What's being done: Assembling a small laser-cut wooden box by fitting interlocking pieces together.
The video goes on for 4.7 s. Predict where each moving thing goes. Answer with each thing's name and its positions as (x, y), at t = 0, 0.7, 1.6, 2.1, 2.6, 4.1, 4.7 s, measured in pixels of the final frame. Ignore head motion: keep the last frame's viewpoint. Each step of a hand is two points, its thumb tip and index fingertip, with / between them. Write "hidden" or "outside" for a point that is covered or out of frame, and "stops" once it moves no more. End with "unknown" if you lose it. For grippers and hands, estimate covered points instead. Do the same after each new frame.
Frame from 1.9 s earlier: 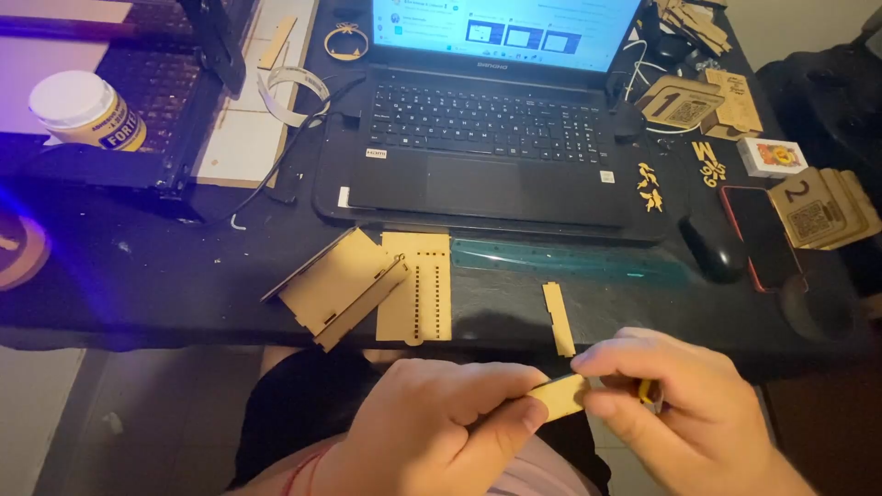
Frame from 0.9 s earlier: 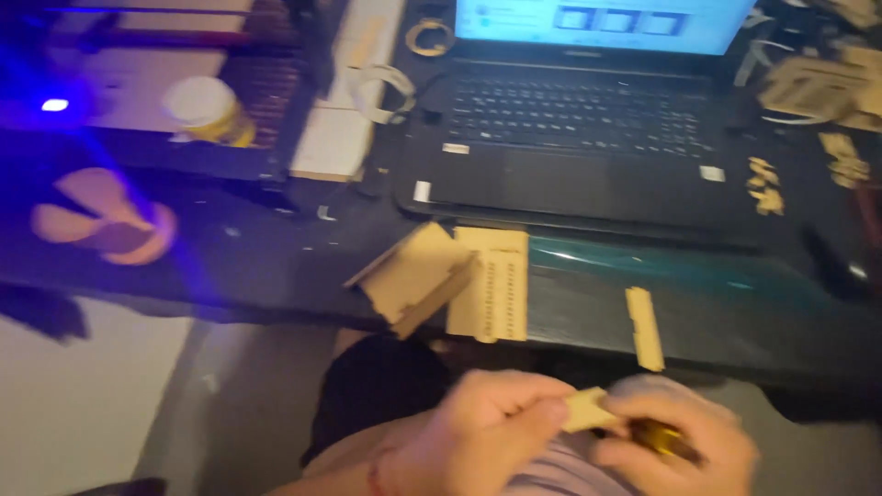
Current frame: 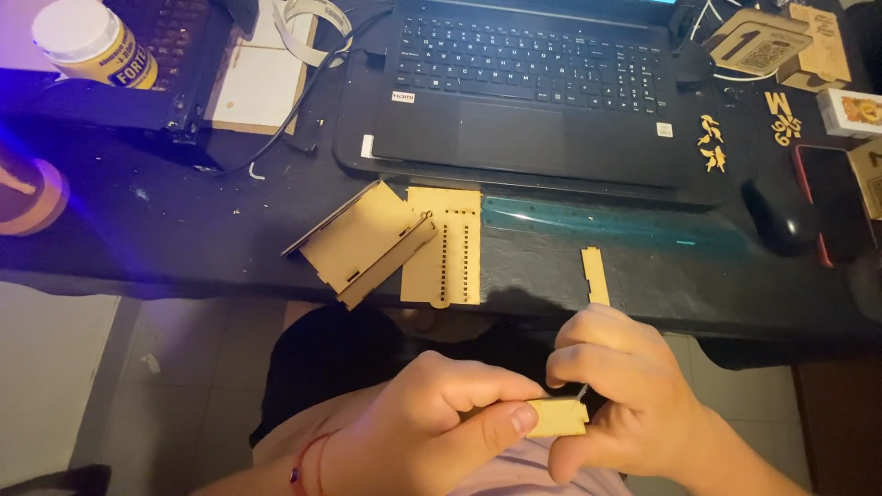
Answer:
small notched wooden strip: (554, 417) (556, 429) (549, 425) (557, 420) (546, 387) (544, 350) (542, 355)
yellow utility knife: (583, 394) (595, 418) (582, 417) hidden hidden hidden hidden
left hand: (530, 416)/(548, 431) (531, 427)/(548, 441) (528, 424)/(539, 440) (532, 418)/(528, 436) (520, 394)/(512, 413) (530, 354)/(542, 345) (536, 358)/(538, 348)
right hand: (563, 478)/(560, 384) (584, 494)/(579, 413) (596, 401)/(554, 405) (627, 354)/(590, 331) (640, 369)/(612, 359) (588, 381)/(576, 362) (649, 319)/(630, 290)

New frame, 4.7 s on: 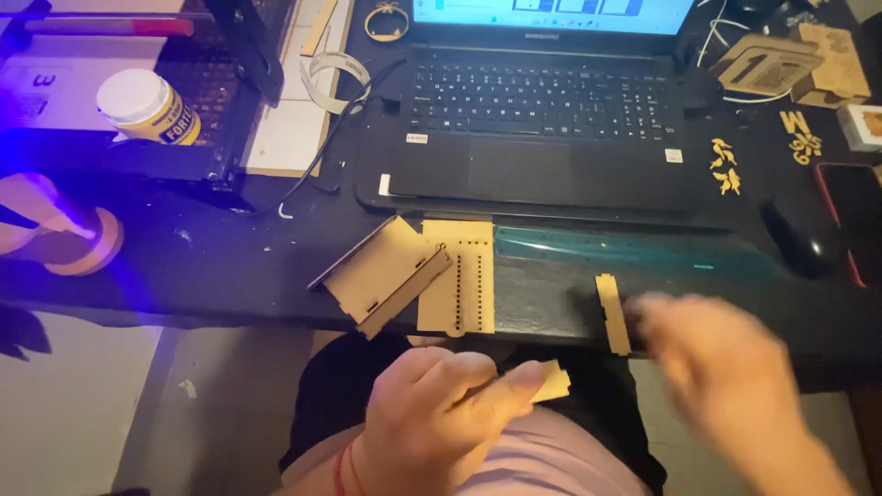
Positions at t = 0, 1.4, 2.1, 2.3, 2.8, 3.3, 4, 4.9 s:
small notched wooden strip: (549, 382) (462, 291) (430, 326) (462, 319) (458, 314) (463, 308) (466, 318) (451, 274)
partly assembled wooden box: (383, 274) (383, 274) (395, 272) (401, 279) (404, 280) (407, 276) (405, 279) (353, 265)
left hand: (543, 385)/(543, 375) (386, 277)/(399, 276) (357, 253)/(347, 259) (356, 252)/(349, 268) (358, 253)/(353, 266) (357, 251)/(378, 237) (362, 252)/(380, 234) (310, 251)/(314, 220)
right hand: (665, 344)/(644, 314) (461, 303)/(437, 299) (424, 332)/(407, 342) (461, 323)/(429, 320) (457, 322)/(431, 301) (459, 308)/(438, 290) (461, 317)/(442, 298) (430, 296)/(439, 274)

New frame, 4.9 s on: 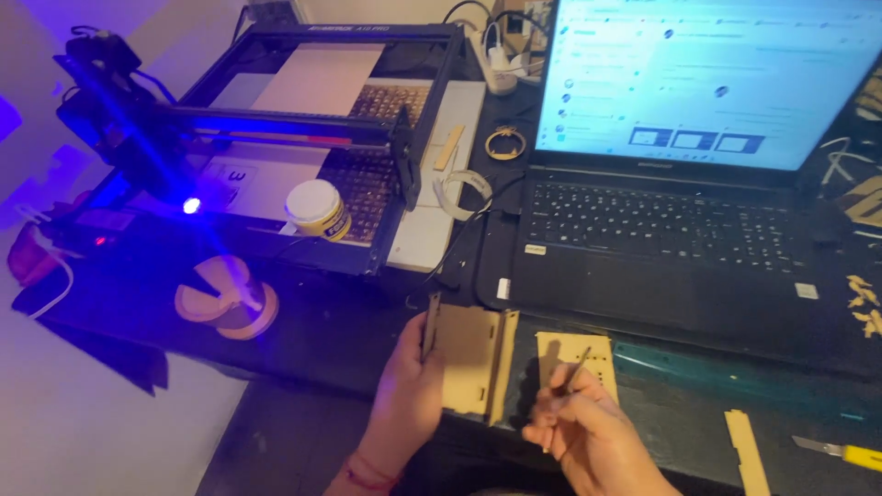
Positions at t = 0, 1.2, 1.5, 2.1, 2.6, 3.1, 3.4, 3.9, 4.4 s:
partly assembled wooden box: (469, 361) (498, 358) (496, 358) (499, 359) (494, 355) (501, 356) stops
left hand: (441, 347)/(443, 316) (457, 342)/(469, 313) (459, 347)/(474, 317) (457, 351)/(476, 324) (443, 363)/(460, 322) (442, 352)/(454, 319) (438, 344)/(449, 323) (450, 364)/(454, 335) (449, 357)/(450, 321)
right hand: (547, 406)/(557, 384) (535, 375)/(537, 398) (529, 375)/(525, 375) (534, 383)/(532, 358) (530, 380)/(530, 387) (529, 389)/(543, 390) (523, 389)/(533, 368) (532, 392)/(538, 372) (530, 396)/(548, 398)

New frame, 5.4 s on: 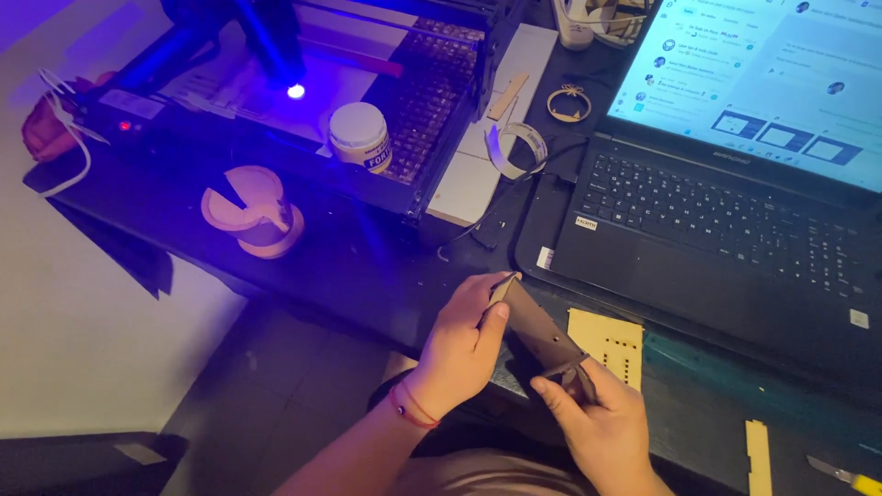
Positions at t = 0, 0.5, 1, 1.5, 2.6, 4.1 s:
small notched wooden strip: (586, 386) (708, 351) (597, 297) (590, 301) (555, 316) (680, 405)
left hand: (499, 303)/(509, 275) (503, 308)/(508, 277) (525, 326)/(512, 251) (519, 327)/(505, 254) (509, 322)/(486, 258) (538, 327)/(539, 315)
right hand: (537, 384)/(561, 398) (682, 345)/(661, 349) (576, 281)/(608, 326) (586, 291)/(563, 284) (556, 307)/(538, 270) (681, 416)/(677, 398)

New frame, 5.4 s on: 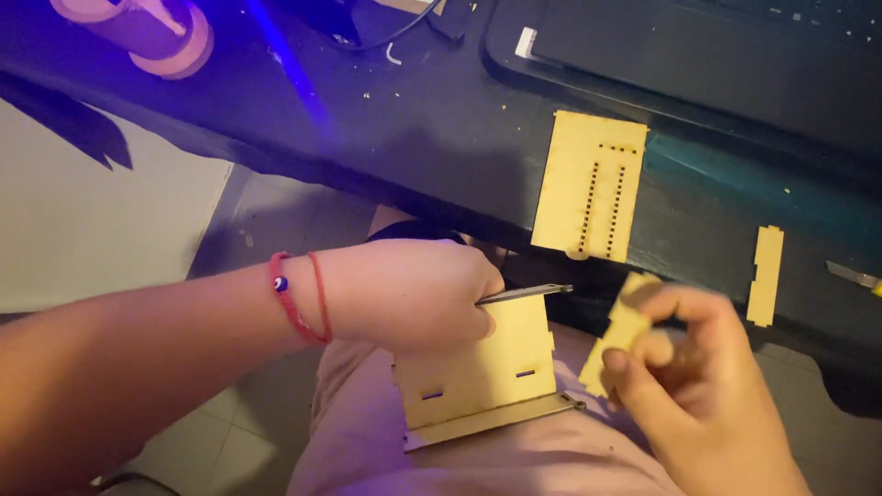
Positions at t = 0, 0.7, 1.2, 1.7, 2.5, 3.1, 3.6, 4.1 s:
small notched wooden strip: (619, 335) (566, 344) (715, 229) (680, 228) (695, 213) (640, 288) (613, 253) (569, 138)
partly assembled wooden box: (478, 366) (474, 378) (466, 362) (487, 344) (458, 332) (496, 288) (509, 245) (474, 155)
left hand: (471, 316)/(445, 323) (462, 326)/(446, 344) (469, 307)/(435, 334) (476, 308)/(454, 321) (445, 297)/(446, 310) (463, 258)/(472, 269) (439, 182)/(429, 243) (397, 96)/(472, 107)
right hand: (614, 359)/(637, 317) (561, 357)/(560, 301) (733, 245)/(714, 237) (756, 271)/(793, 260) (696, 229)/(714, 228) (633, 345)/(640, 281) (568, 256)/(559, 254) (521, 144)/(526, 164)

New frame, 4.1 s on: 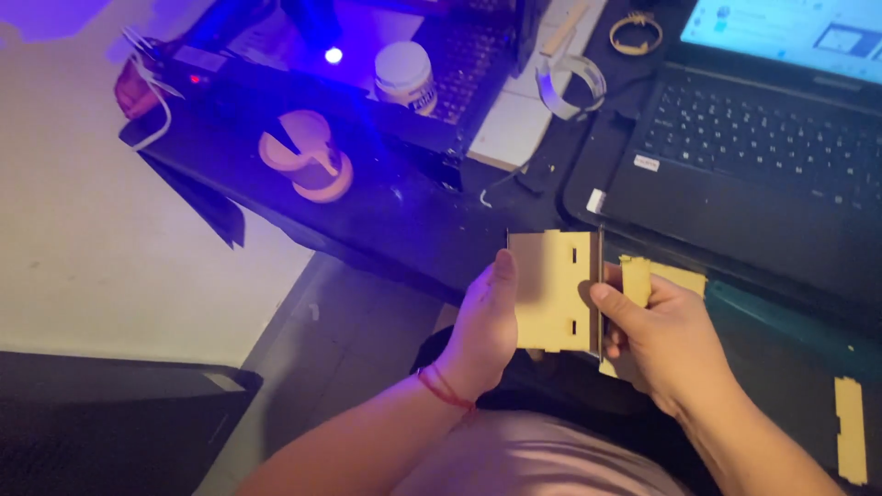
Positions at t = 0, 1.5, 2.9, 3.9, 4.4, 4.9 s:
small notched wooden strip: (635, 285) (544, 219) (609, 280) (602, 278) stops
partly assembled wooden box: (554, 292) (536, 272) (559, 272) stops
left hand: (503, 252)/(554, 255) (502, 292)/(500, 296) (558, 244)/(583, 234) (556, 232)/(554, 254) stops
right hand: (593, 285)/(596, 301) (543, 232)/(535, 233) (608, 269)/(613, 287) (599, 272)/(608, 289) (603, 272)/(598, 273) (620, 275)/(598, 266)

